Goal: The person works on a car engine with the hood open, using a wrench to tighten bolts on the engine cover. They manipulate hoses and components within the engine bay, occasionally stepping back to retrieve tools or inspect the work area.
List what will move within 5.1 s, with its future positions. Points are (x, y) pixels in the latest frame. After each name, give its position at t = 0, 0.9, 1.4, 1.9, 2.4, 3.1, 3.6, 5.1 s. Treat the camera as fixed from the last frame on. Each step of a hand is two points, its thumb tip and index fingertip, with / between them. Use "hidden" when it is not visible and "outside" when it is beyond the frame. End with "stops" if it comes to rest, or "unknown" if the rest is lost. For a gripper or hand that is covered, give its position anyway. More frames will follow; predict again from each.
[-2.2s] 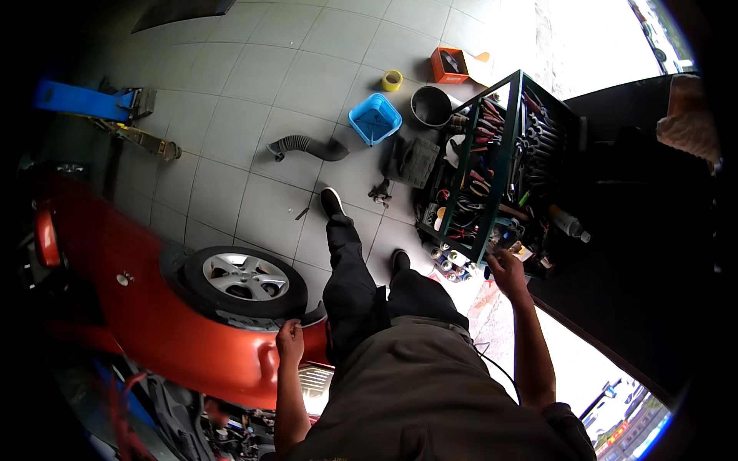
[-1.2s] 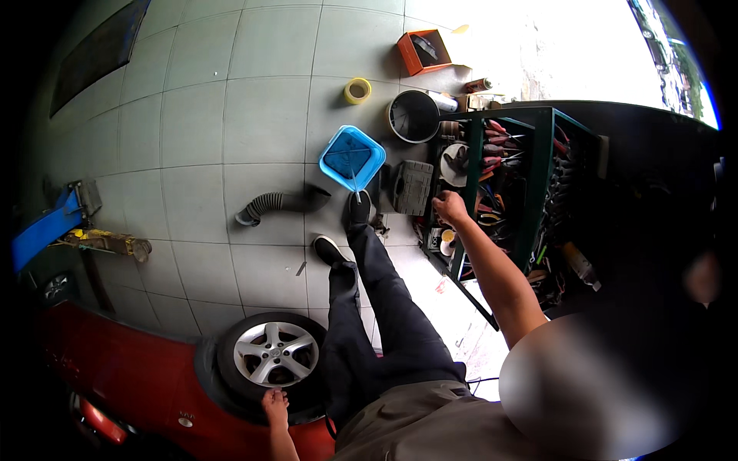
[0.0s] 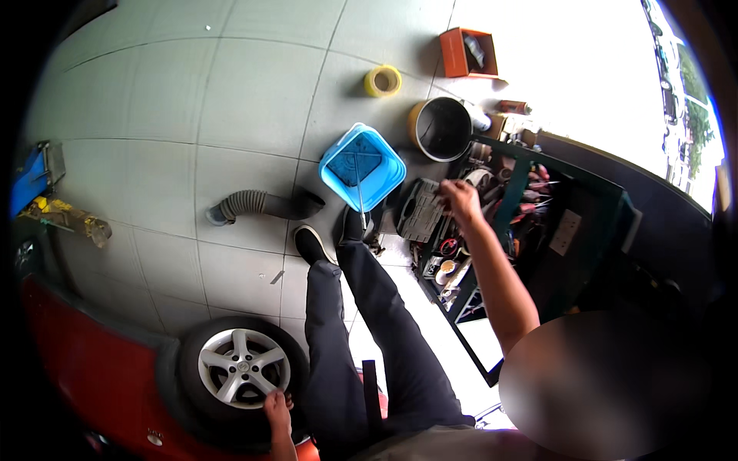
thin metal pick tool: hidden hidden outside outside (352, 454) (383, 452) (400, 454) hidden
left hand: (278, 392)/(283, 392) outside outside (438, 455)/(436, 451) (441, 443)/(441, 438) (421, 440)/(421, 436) outside outside
right hand: (442, 182)/(440, 188) outside outside outside (349, 456)/(350, 452) (380, 453)/(380, 450) (402, 455)/(406, 452) outside

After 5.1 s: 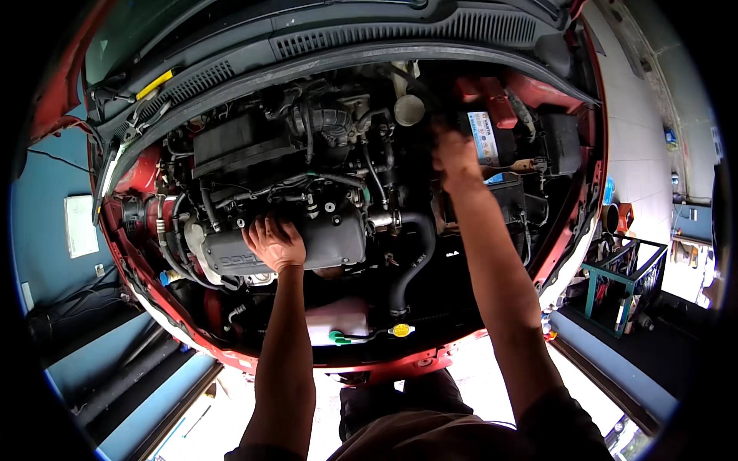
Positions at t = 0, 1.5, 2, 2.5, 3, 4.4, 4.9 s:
right hand: (435, 122)/(433, 131) (379, 159)/(377, 165) (377, 160)/(376, 168) (376, 157)/(372, 168) (370, 168)/(366, 177) (372, 167)/(373, 185) (367, 161)/(365, 179)

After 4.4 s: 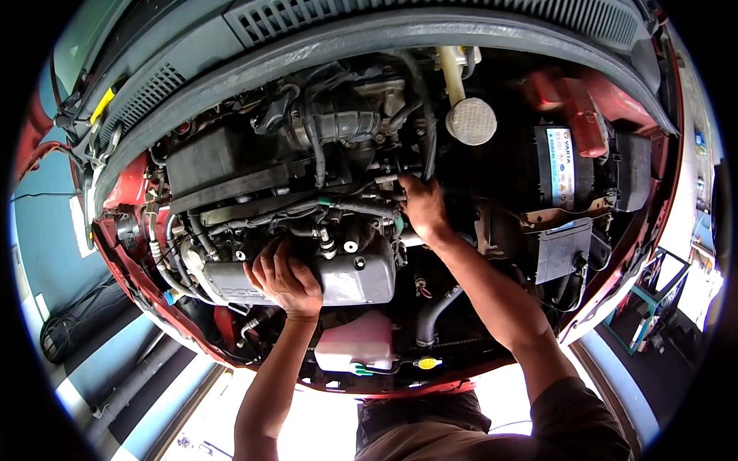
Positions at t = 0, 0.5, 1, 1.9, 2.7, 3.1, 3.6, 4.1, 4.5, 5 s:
silver locking pliers: (105, 149) (105, 149) (105, 149) (105, 149) (105, 149) (105, 149) (105, 149) (105, 149) (127, 126) (58, 247)
left hand: (296, 256)/(286, 237) (293, 252)/(284, 233) (291, 253)/(282, 234) (294, 255)/(284, 236) (288, 245)/(279, 229) (300, 236)/(284, 224) (353, 394)/(367, 378) (277, 335)/(276, 337) (276, 332)/(275, 335) (267, 334)/(269, 334)
right hand: (400, 174)/(400, 195) (394, 167)/(390, 188) (404, 141)/(400, 167) (404, 144)/(402, 171) (445, 228)/(430, 231) (425, 362)/(417, 362) (352, 388)/(359, 382) (118, 147)/(91, 122) (133, 113)/(132, 97) (48, 228)/(55, 180)

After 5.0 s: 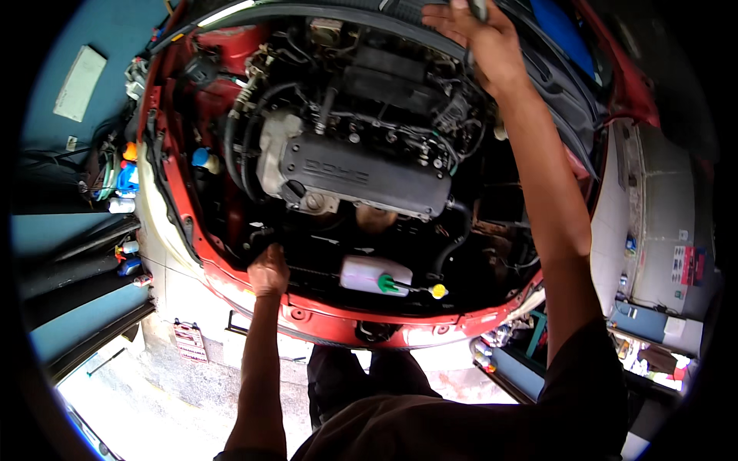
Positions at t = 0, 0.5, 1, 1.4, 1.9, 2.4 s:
silver locking pliers: (475, 21) (562, 222) (535, 181) (498, 141) (489, 141) (491, 138)
left hand: (278, 248)/(278, 251) (271, 240)/(269, 241) stops
right hand: outside (571, 218)/(557, 207) (536, 191)/(528, 160) (534, 140)/(502, 118) (519, 137)/(492, 115) (514, 136)/(489, 114)

